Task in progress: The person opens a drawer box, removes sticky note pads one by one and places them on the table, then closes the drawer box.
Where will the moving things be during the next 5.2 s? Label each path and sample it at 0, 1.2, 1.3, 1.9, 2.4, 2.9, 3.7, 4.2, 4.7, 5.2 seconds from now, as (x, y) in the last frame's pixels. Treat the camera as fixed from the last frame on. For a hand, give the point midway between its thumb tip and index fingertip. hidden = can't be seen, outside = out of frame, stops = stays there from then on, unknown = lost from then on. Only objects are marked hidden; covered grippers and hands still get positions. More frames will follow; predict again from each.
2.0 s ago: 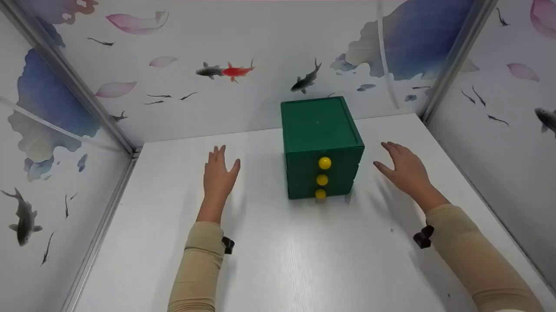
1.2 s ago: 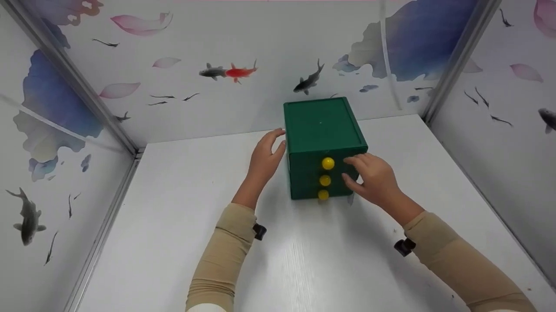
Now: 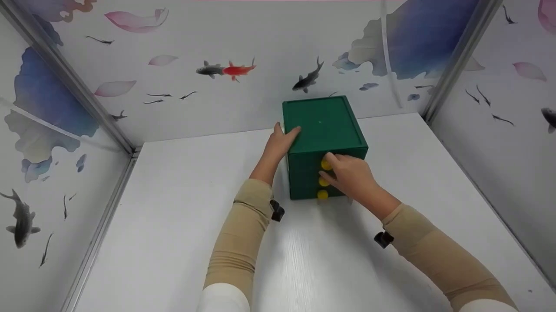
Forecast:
green drawer with yellow knob: (327, 160) (326, 161) (326, 161) (327, 162) (328, 164) (328, 166) (329, 172) stops
left hand: (293, 126) (297, 140) (297, 140) (296, 140) (297, 140) (297, 139) (297, 140) (297, 138) stops
right hand: (328, 169) (329, 166) (330, 167) (327, 169) (328, 172) (329, 176) (332, 186) (335, 192) (335, 192) (337, 196)

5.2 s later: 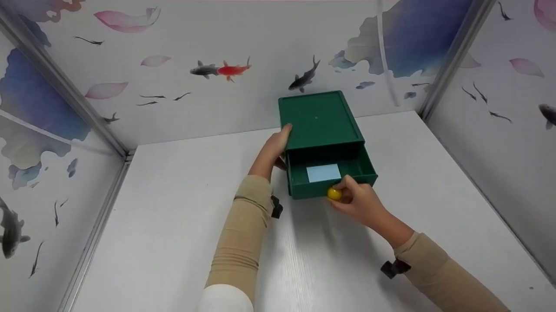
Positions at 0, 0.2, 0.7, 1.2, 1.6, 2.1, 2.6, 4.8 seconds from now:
right hand: (336, 197) (337, 199) (339, 206) (340, 212) (341, 215) (342, 219) (341, 222) (332, 174)

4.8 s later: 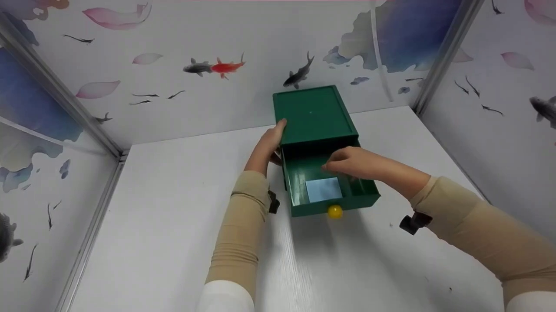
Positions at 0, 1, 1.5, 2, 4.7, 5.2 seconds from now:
light blue sticky note pad: (323, 190) (323, 190) (323, 190) (329, 190) (391, 138) (391, 137)
right hand: (328, 170) (324, 174) (331, 177) (337, 186) (401, 131) (402, 131)

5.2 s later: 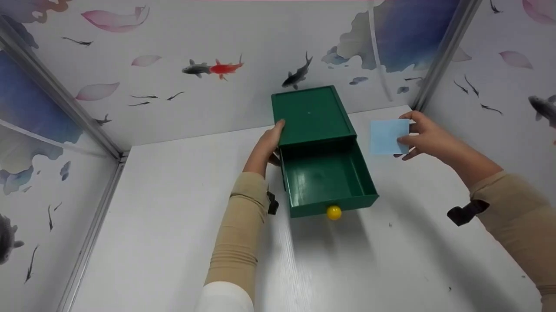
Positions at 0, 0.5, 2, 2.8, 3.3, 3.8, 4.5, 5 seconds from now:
light blue sticky note pad: (389, 137) (386, 139) (383, 153) (386, 166) stops
right hand: (400, 131) (396, 135) (396, 151) (399, 164) (400, 166) (401, 167) (393, 166) (385, 173)

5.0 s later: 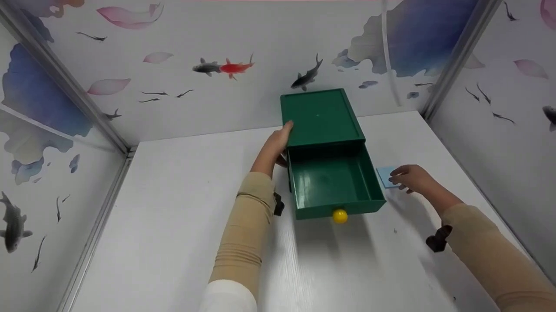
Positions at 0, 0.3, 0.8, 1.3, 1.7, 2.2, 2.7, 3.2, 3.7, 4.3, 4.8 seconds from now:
green drawer with yellow knob: (334, 183) (334, 183) (334, 183) (334, 182) (334, 182) (334, 182) (334, 180) (333, 175) (330, 170) (329, 165) (328, 162)
right hand: (392, 178) (387, 184) (382, 190) (376, 199) (373, 205) (371, 204) (370, 200) (366, 193) (364, 186) (362, 182) (362, 177)

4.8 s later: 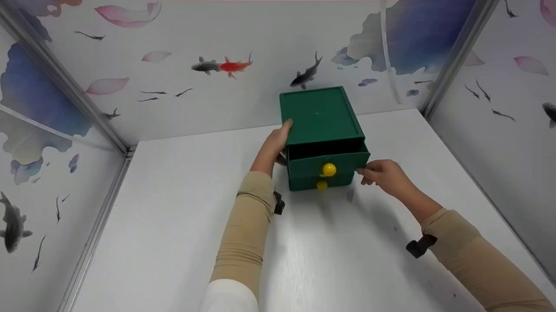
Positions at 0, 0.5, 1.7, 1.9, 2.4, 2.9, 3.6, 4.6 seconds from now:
right hand: (362, 175) (358, 169) (353, 161) (353, 161) (350, 162) (341, 168) (328, 176) (327, 183)

